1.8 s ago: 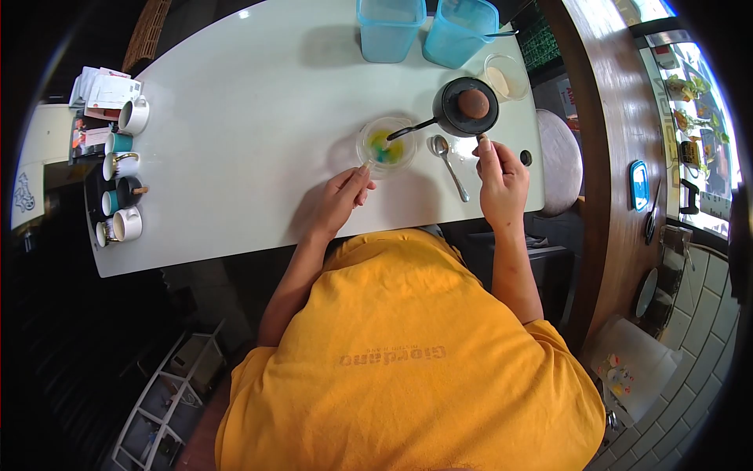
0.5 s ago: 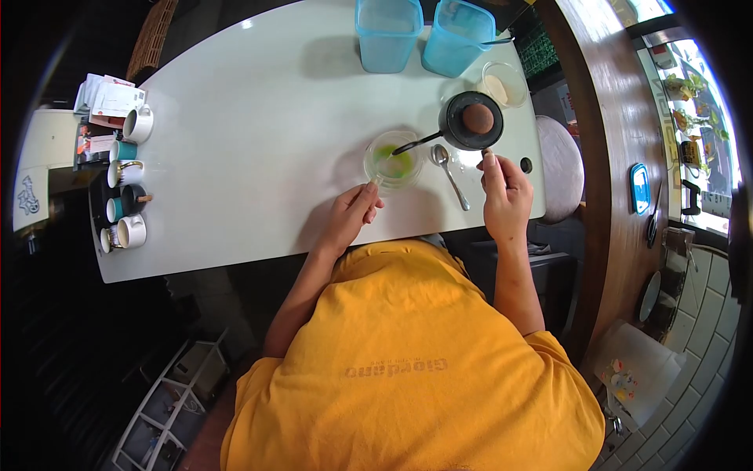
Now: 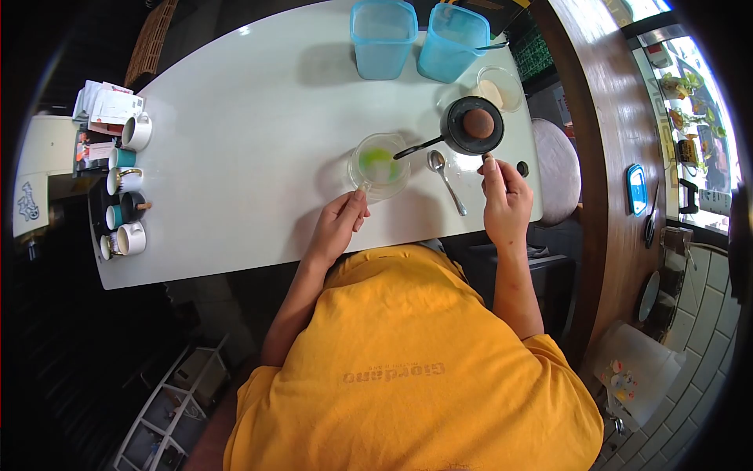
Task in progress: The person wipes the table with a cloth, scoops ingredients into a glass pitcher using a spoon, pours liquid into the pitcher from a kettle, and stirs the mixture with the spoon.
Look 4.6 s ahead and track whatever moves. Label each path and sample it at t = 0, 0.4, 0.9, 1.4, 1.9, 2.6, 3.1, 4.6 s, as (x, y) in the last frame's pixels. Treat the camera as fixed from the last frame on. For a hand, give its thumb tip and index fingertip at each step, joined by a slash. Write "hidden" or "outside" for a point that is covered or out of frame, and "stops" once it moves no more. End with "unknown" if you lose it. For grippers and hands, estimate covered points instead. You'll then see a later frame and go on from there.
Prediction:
glass pitcher: (380, 164) (396, 172) (381, 161) (390, 172) (377, 157) (386, 159) (370, 176) (387, 162)
left hand: (360, 192)/(366, 215) (371, 199)/(379, 219) (363, 190)/(369, 211) (366, 199)/(374, 220) (353, 188)/(363, 208) (363, 189)/(369, 209) (345, 207)/(355, 224) (366, 192)/(373, 210)

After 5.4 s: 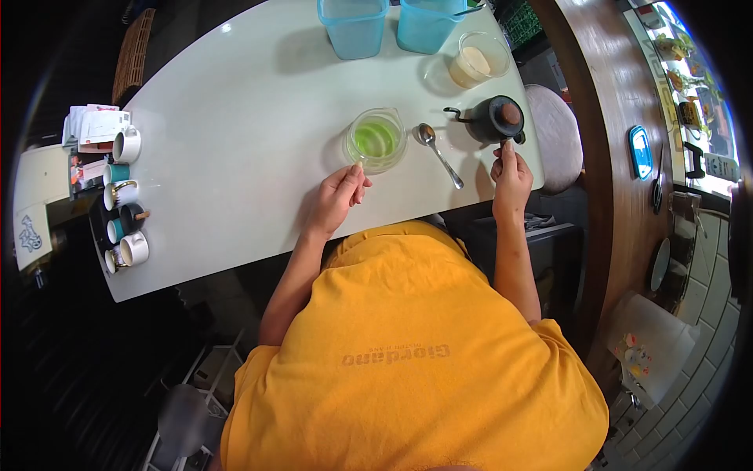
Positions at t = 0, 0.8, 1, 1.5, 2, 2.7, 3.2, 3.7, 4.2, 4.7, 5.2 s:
small metal spoon: (440, 153) (440, 153) (440, 153) (437, 154) (434, 130) (380, 130) (373, 129) (373, 134) (374, 132) (374, 134) (383, 150)
left hand: (356, 167)/(359, 190) (356, 165)/(358, 188) (357, 164)/(358, 188) (357, 167)/(363, 189) (350, 175)/(351, 170) (354, 170)/(363, 175) (354, 171)/(364, 179) stops
right hand: (509, 144)/(495, 155) (512, 146)/(499, 147) (536, 195)/(535, 188) (454, 181)/(466, 182) (488, 140)/(473, 134) (386, 136)/(386, 132) (379, 130)/(382, 129) (380, 133)/(380, 128) (384, 134)/(378, 130) (384, 138)/(377, 132) (383, 143)/(378, 139)

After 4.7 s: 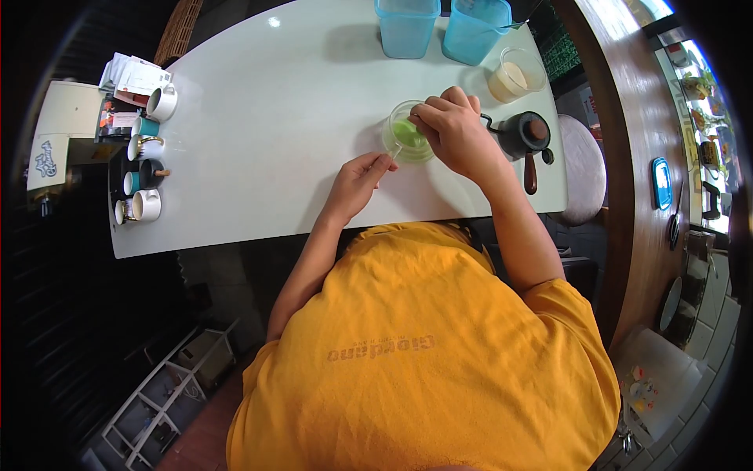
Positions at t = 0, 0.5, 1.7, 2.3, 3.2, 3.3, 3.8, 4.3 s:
small metal spoon: (413, 120) (420, 137) (417, 132) (401, 133) (422, 146) (424, 148) (413, 126) (405, 125)

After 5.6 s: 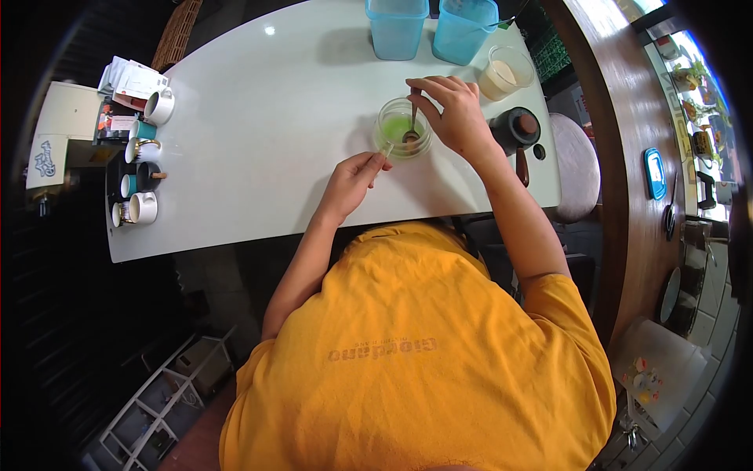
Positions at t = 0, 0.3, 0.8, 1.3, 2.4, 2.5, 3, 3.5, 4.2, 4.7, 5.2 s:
glass pitcher: (402, 128) (402, 127) (405, 130) (404, 128) (389, 112) (384, 109) (374, 108) (376, 114) (380, 122) (381, 120) (376, 127)
small metal spoon: (413, 118) (391, 103) stops
long metal spoon: (497, 25) (497, 25) (497, 25) (497, 7) (517, 16) (507, 21) (458, 74) (457, 80) (521, 9) (561, 71) (534, 75)
left hand: (382, 156)/(390, 168) (381, 156)/(389, 168) (379, 153)/(387, 165) (379, 154)/(387, 164) (366, 137)/(369, 157) (361, 133)/(365, 154) (349, 133)/(355, 154) unknown
right hand: (415, 98)/(413, 85) (478, 92)/(483, 87) (526, 68)/(543, 64) (487, 1)/(492, 17) (572, 23)/(555, 24) (567, 26)/(549, 26) (532, 67)/(512, 68) (527, 80)/(510, 76) (574, 37)/(562, 32) (603, 85)/(597, 82) (571, 72)/(563, 74)

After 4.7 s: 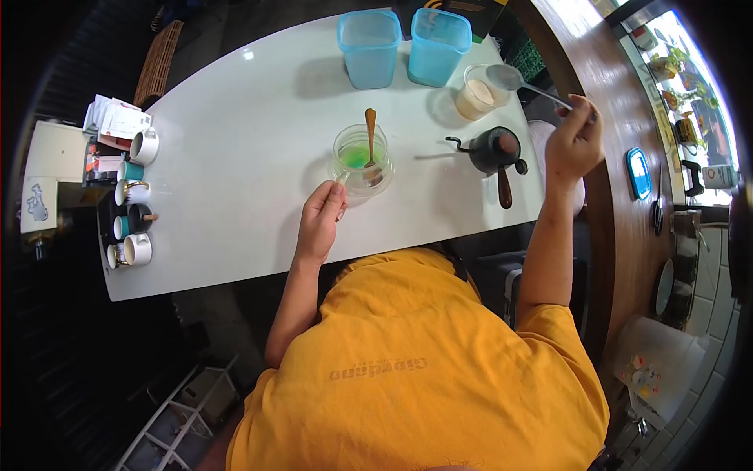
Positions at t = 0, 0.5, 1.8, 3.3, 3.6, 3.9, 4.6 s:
black gooseneck kettle: (494, 150) (494, 150) (494, 150) (495, 149) (492, 150) (486, 145) (476, 135)
glass pitcher: (361, 159) (357, 165) (364, 155) (390, 172) stops
long metal spoon: (538, 91) (510, 96) (458, 139) (513, 109) stops
left hand: (339, 185)/(344, 204) (335, 189)/(341, 208) (343, 185)/(349, 204) (366, 199)/(368, 217) (367, 201)/(371, 217) (372, 204)/(377, 222) (373, 206)/(378, 220)
right hand: (581, 101)/(574, 98) (547, 90)/(539, 92) (533, 170)/(519, 161) (499, 171)/(488, 184) (501, 173)/(491, 183) (499, 172)/(488, 183) (485, 168)/(480, 171)

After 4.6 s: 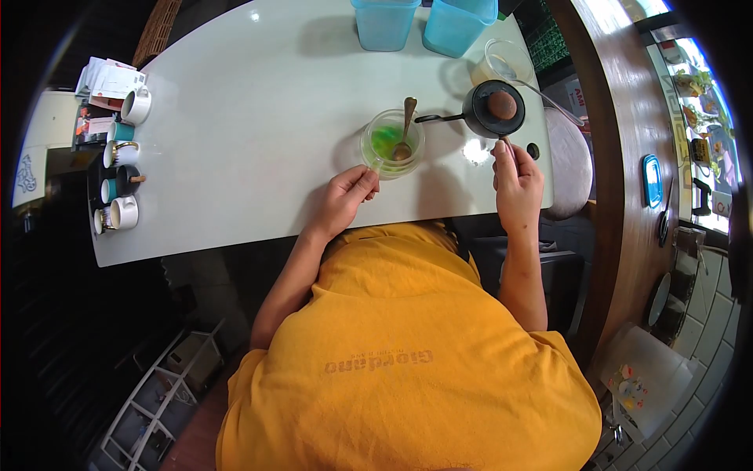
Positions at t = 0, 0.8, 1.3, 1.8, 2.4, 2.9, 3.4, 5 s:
black gooseneck kettle: (493, 110) (493, 105) (491, 116) (484, 121) (497, 123) (503, 129) (503, 118) (489, 116)
right hand: (499, 146)/(492, 149) (498, 142)/(494, 142) (496, 155)/(493, 153) (489, 160)/(486, 156) (499, 162)/(495, 163) (508, 166)/(500, 168) (506, 157)/(500, 158) (493, 156)/(491, 152)

